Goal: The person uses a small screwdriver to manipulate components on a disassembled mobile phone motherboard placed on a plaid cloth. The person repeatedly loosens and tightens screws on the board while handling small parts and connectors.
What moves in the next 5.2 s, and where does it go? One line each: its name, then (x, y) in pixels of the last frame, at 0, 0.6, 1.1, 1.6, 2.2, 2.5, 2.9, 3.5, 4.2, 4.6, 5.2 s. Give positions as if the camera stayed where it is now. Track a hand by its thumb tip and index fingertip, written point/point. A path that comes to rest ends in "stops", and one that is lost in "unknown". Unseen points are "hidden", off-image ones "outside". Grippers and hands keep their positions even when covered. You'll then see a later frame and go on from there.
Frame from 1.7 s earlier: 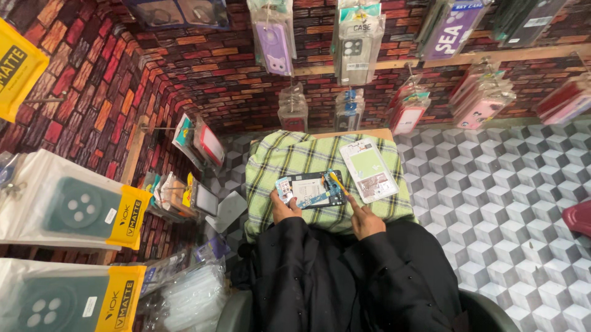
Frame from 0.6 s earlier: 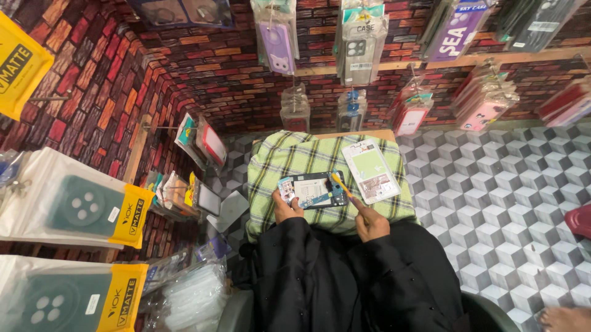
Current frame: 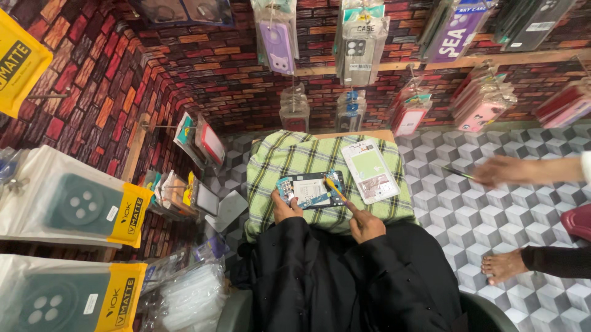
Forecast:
yellow and purple toothbrush: (346, 201) (345, 201) (349, 196) (346, 198) (346, 197) (347, 201) (350, 203) (351, 199) (349, 204) (346, 206) (350, 212)
right hand: (354, 217)/(349, 200) (351, 219)/(347, 202) (355, 216)/(352, 198) (353, 218)/(349, 200) (354, 217)/(348, 198) (354, 220)/(350, 202) (358, 220)/(354, 203) (360, 218)/(356, 201) (358, 223)/(354, 207) (355, 228)/(349, 210) (355, 235)/(353, 216)

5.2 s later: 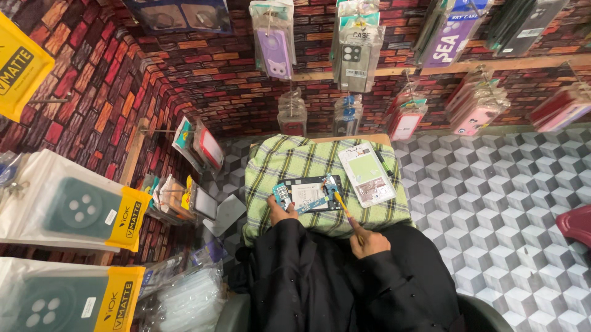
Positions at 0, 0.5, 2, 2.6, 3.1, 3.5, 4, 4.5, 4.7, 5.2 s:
yellow and purple toothbrush: (348, 214) (331, 227) (328, 223) (326, 230) (329, 229) (328, 237) (329, 235) (335, 228) (338, 226) (364, 212)
blue phone motherboard: (303, 203) (303, 203) (303, 203) (303, 201) (302, 202) (305, 206) (309, 206) (305, 208) (308, 211) (314, 219)
left hand: (291, 205)/(275, 197) (292, 205)/(277, 198) (292, 202)/(276, 196) (289, 201)/(275, 196) (279, 200)/(276, 194) (291, 208)/(287, 197) (299, 212)/(295, 199) (292, 213)/(296, 207) (284, 209)/(288, 201) (292, 208)/(288, 200)
right hand: (354, 236)/(351, 218) (343, 247)/(336, 229) (335, 244)/(332, 225) (336, 247)/(328, 228) (340, 243)/(335, 227) (338, 250)/(335, 239) (341, 247)/(336, 233) (346, 242)/(340, 229) (349, 240)/(343, 227) (369, 228)/(369, 216)

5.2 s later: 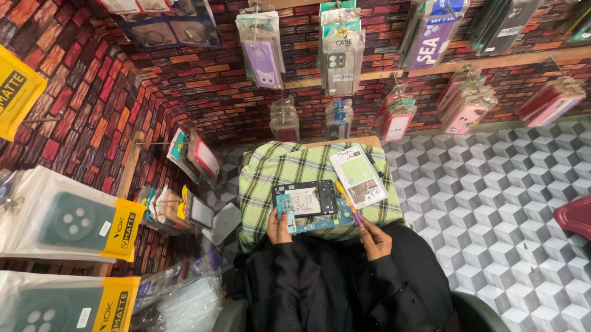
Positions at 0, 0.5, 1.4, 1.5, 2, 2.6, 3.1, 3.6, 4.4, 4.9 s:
yellow and purple toothbrush: (355, 213) (333, 226) (319, 235) (320, 233) (324, 228) (321, 231) (327, 223) (323, 226) (343, 212) (330, 224)
left hand: (284, 213)/(281, 205) (282, 214)/(279, 206) (283, 209)/(291, 206) (282, 210)/(290, 205) (279, 209)/(293, 203) (281, 206)/(292, 204) (275, 209)/(294, 203) (278, 206)/(295, 205) (270, 209)/(285, 203) (264, 208)/(276, 201)
right hand: (361, 229)/(360, 217) (343, 238)/(340, 226) (333, 248)/(326, 233) (335, 245)/(329, 231) (334, 243)/(331, 230) (332, 247)/(326, 230) (336, 240)/(332, 225) (333, 241)/(329, 226) (350, 227)/(349, 215) (332, 242)/(333, 242)

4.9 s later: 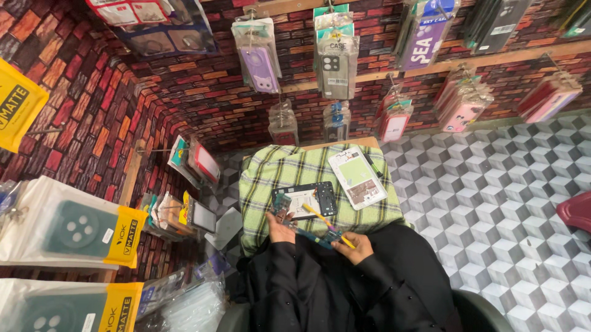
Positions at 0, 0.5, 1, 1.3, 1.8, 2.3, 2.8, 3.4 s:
yellow and purple toothbrush: (330, 226) (317, 244) (325, 233) (328, 227) (315, 241) (352, 214) (365, 203) (345, 219)
blue phone motherboard: (303, 230) (300, 221) (309, 218) (312, 219) (312, 218) (313, 218) (331, 195) (317, 188)
left hand: (264, 212)/(276, 204) (251, 221)/(277, 202) (263, 222)/(291, 200) (267, 220)/(295, 201) (268, 219)/(298, 201) (261, 220)/(293, 199) (324, 212)/(314, 204) (316, 220)/(312, 208)
right hand: (332, 243)/(333, 243) (332, 256)/(336, 248) (340, 244)/(330, 233) (339, 241)/(336, 226) (331, 254)/(322, 241) (346, 236)/(358, 243) (350, 223)/(362, 228) (348, 234)/(354, 236)

